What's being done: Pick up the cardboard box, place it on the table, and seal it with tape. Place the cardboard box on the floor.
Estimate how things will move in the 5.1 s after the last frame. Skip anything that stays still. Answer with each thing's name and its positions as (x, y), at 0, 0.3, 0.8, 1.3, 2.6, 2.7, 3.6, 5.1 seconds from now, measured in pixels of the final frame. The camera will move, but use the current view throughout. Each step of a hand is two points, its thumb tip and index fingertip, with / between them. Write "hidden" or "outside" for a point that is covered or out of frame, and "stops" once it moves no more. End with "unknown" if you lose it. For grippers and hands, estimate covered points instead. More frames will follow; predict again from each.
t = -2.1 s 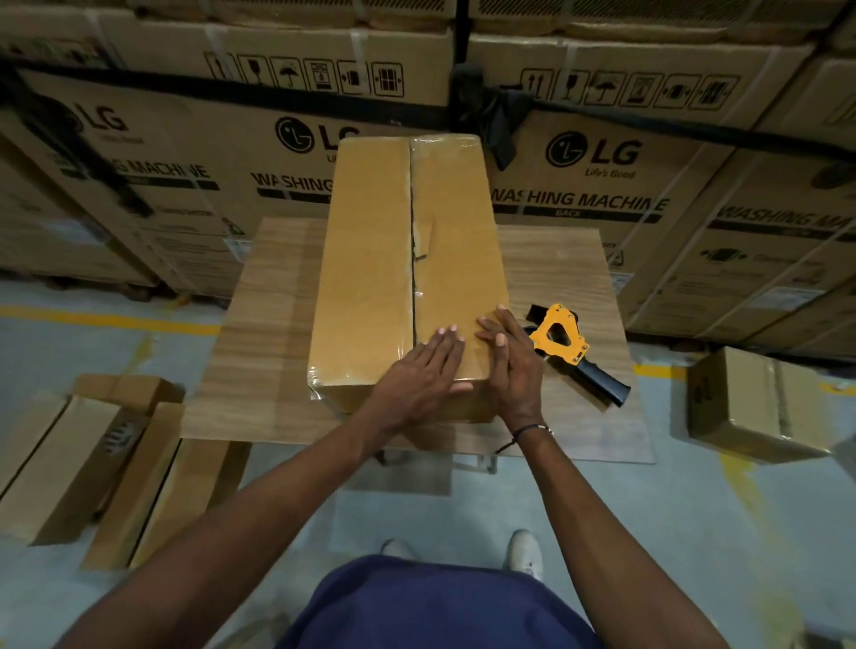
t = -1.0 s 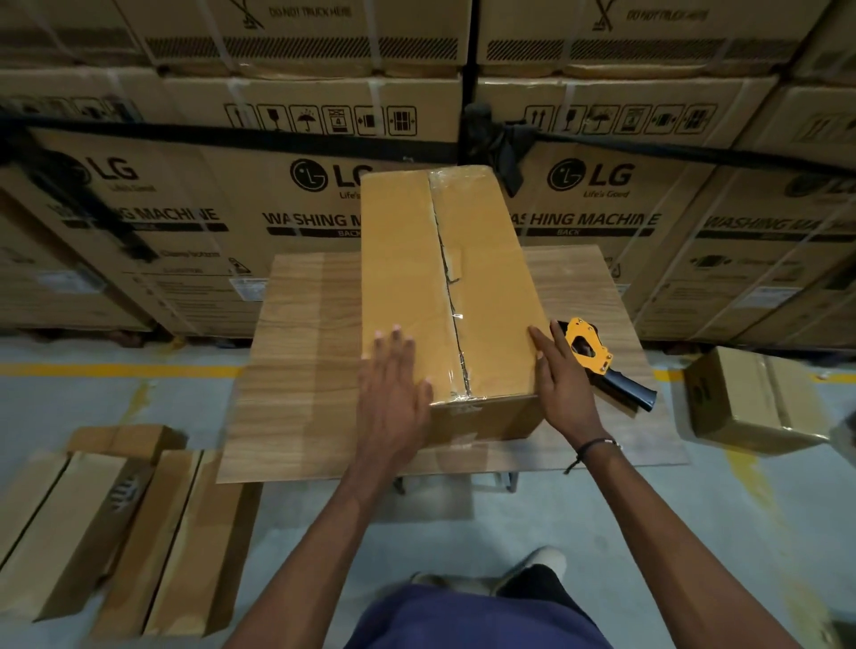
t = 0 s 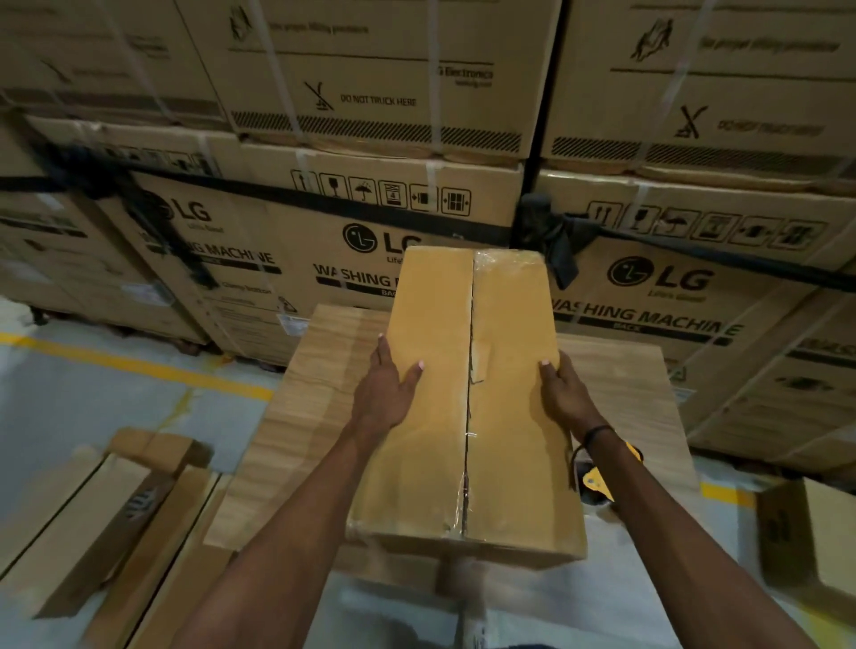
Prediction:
tan cardboard box with clear tape: (469, 391) (470, 393) (456, 397) (503, 430) outside outside (850, 551) (789, 535)
left hand: (421, 363)/(379, 336) (416, 361)/(399, 348) (373, 346)/(378, 337) (401, 346)/(423, 334) outside outside (775, 503)/(755, 491) (767, 523)/(753, 511)
right hand: (545, 359)/(549, 349) (544, 354)/(544, 345) (562, 360)/(548, 352) (678, 479)/(667, 445) outside outside outside outside

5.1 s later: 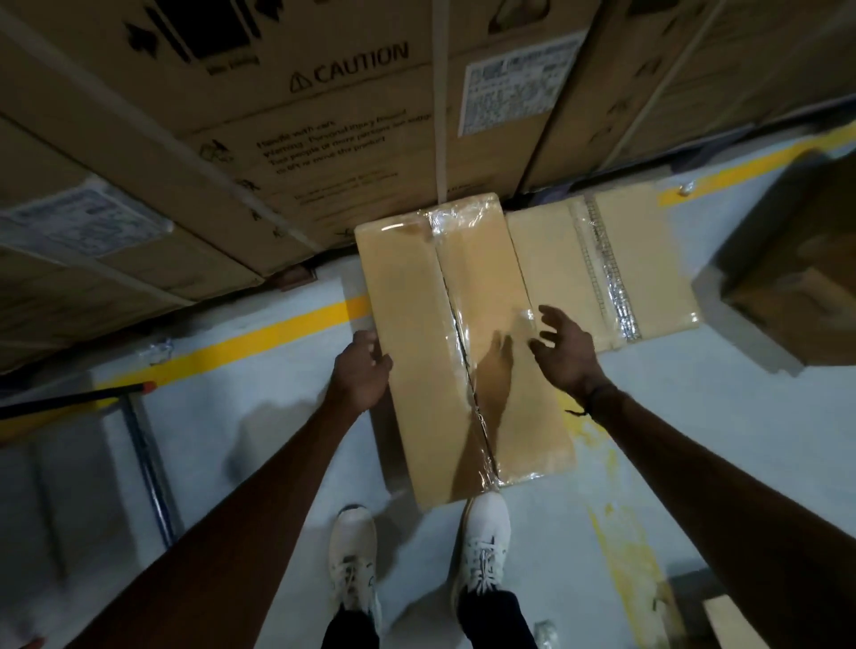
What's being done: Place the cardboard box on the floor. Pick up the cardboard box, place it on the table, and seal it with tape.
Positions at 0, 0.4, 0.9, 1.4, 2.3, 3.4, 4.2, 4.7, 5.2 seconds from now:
left hand: (389, 358)/(376, 343) (305, 544)/(307, 500) unknown
right hand: (534, 344)/(542, 314) (646, 461)/(622, 412) unknown

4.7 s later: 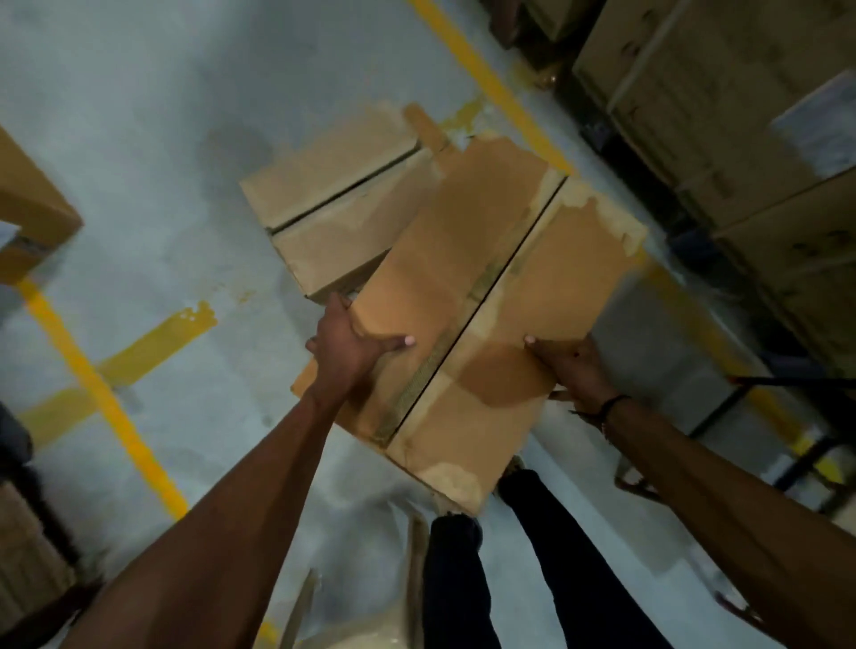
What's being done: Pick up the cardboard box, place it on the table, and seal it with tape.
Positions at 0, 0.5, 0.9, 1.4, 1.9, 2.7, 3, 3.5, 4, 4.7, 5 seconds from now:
orange-brown cardboard box with torn patches: (471, 318) (529, 247) hidden hidden outside outside outside outside outside outside outside
left hand: (417, 338)/(358, 311) (306, 399)/(54, 292) unknown
right hand: (521, 334)/(561, 336) outside unknown

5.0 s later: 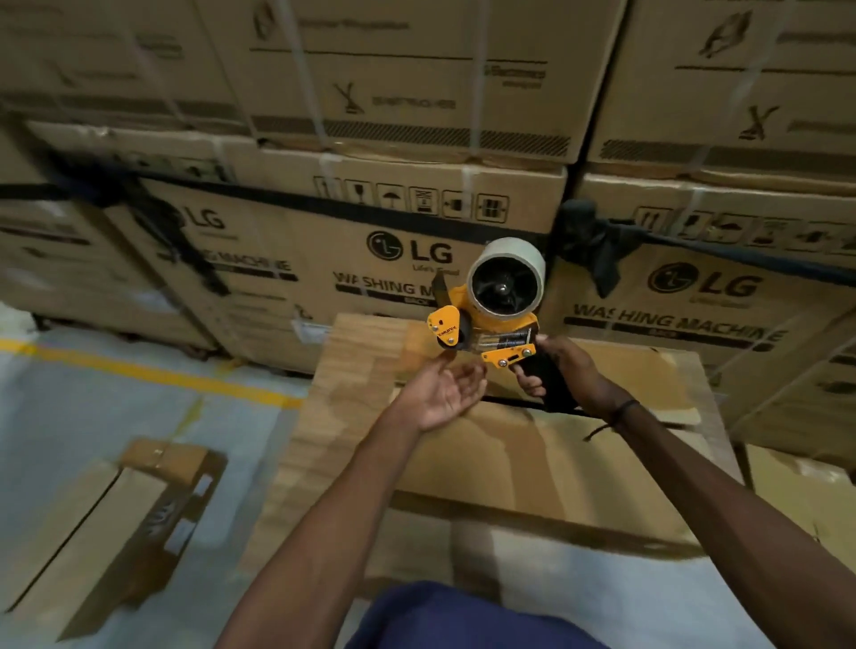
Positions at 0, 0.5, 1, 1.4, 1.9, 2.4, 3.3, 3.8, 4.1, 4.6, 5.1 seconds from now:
orange-brown cardboard box with torn patches: (548, 435) (548, 435) (548, 435) (548, 435) (548, 435) (548, 435) (547, 425) (545, 426) (524, 439) (522, 444) (516, 441)
yellow and black tape dispenser: (498, 310) (415, 333) (466, 355) (521, 364) (508, 385) (506, 385) (506, 384) (489, 383) (459, 387) (481, 392) (547, 409)
left hand: (459, 354)/(481, 365) (371, 378)/(380, 369) (363, 372)/(364, 373) (364, 361)/(361, 367) (364, 366)/(363, 376) (379, 377)/(376, 389) (414, 376)/(396, 390) (410, 381)/(387, 393) (394, 373)/(370, 354) (422, 403)/(404, 369) (523, 448)/(508, 409)
right hand: (530, 335)/(515, 370) (436, 345)/(429, 380) (487, 359)/(497, 402) (543, 421)/(537, 401) (519, 429)/(545, 418) (521, 426)/(541, 416) (526, 435)/(535, 416) (518, 427)/(533, 415) (490, 429)/(507, 427) (522, 432)/(534, 431) (588, 456)/(599, 454)

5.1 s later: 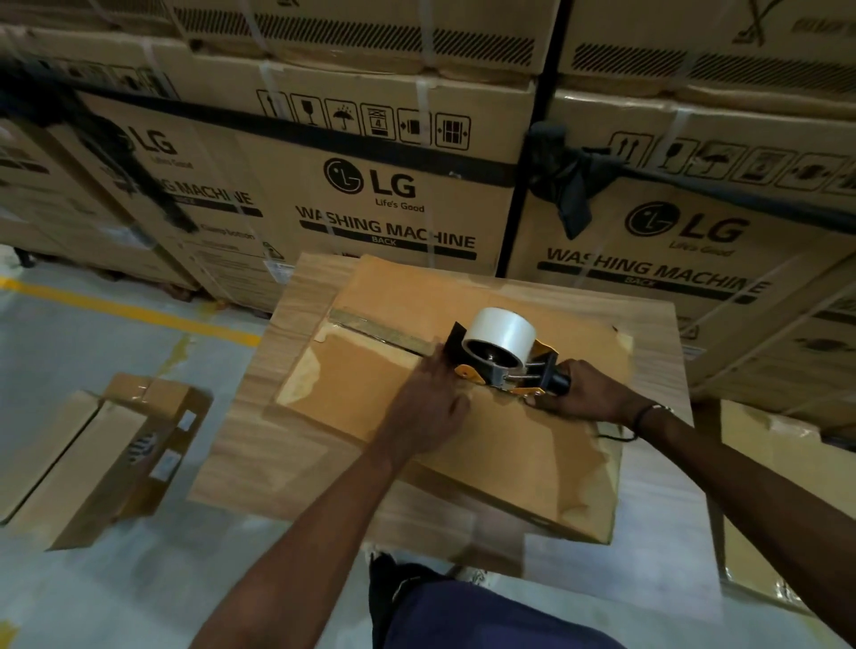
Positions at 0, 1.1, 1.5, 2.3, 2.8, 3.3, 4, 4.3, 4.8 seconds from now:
yellow and black tape dispenser: (502, 355) (594, 394) (594, 391) (660, 418) (701, 437) (685, 429) (682, 430) (673, 426) (700, 427)
left hand: (465, 391)/(456, 352) (532, 426)/(523, 374) (538, 425)/(527, 370) (630, 470)/(602, 407) (635, 468)/(610, 400) stops
right hand: (529, 402)/(542, 400) (606, 446)/(606, 437) (620, 445)/(613, 431) (695, 473)/(687, 458) (779, 471)/(759, 481) (756, 445)/(772, 476) (748, 445)/(773, 479) (736, 435)/(773, 466) (757, 438)/(785, 471)

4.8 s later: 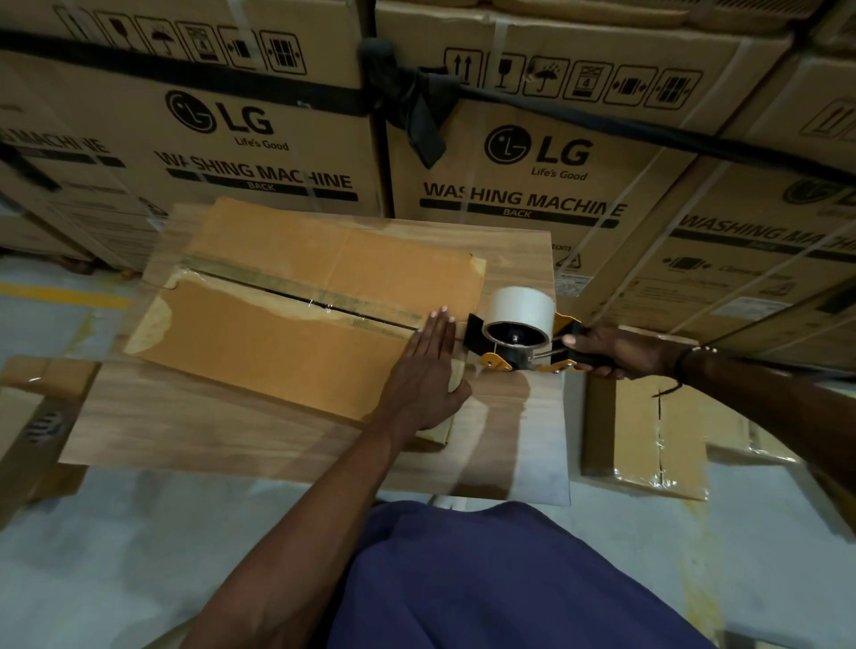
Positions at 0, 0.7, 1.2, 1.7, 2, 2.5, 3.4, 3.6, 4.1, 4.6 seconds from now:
yellow and black tape dispenser: (522, 333) (510, 339) (495, 337) (496, 336) (498, 333) (540, 326) (520, 347) stops
left hand: (467, 379)/(448, 317) (468, 380)/(448, 318) (466, 379)/(449, 320) (468, 380)/(447, 318) (468, 381)/(447, 317) (464, 383)/(445, 322) (461, 373)/(448, 320) (450, 375)/(448, 320) (420, 381)/(406, 328) (297, 358)/(273, 317)
right hand: (558, 335)/(585, 362) (548, 341)/(577, 369) (533, 334)/(572, 362) (534, 337)/(561, 368) (533, 335)/(564, 368) (553, 342)/(569, 388) (481, 350)/(478, 341) (450, 347)/(457, 346) (454, 323)/(491, 301) (392, 260)/(425, 247)

